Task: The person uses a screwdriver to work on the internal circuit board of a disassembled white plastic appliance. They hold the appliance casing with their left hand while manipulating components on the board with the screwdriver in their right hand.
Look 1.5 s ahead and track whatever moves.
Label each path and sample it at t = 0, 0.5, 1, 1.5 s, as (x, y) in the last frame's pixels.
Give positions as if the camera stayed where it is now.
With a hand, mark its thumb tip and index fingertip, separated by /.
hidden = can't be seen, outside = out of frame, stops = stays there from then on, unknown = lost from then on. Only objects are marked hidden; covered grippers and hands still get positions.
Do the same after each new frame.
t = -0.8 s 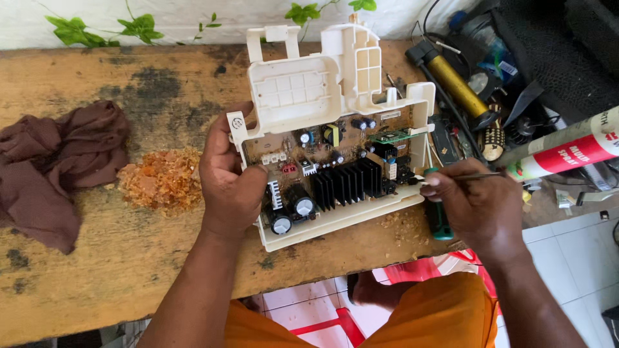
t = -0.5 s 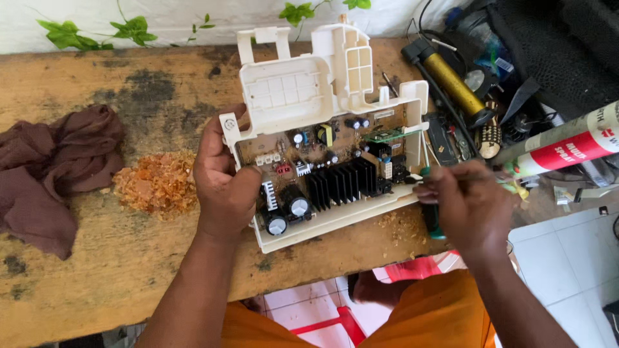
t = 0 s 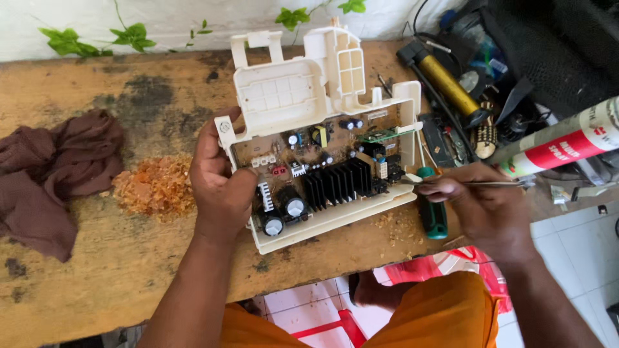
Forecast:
thin metal screwdriver: (460, 184) (451, 176) (438, 174) (441, 181)
right hand: (439, 182)/(429, 183) (434, 186)/(423, 189) (421, 172)/(417, 180) (416, 184)/(414, 194)

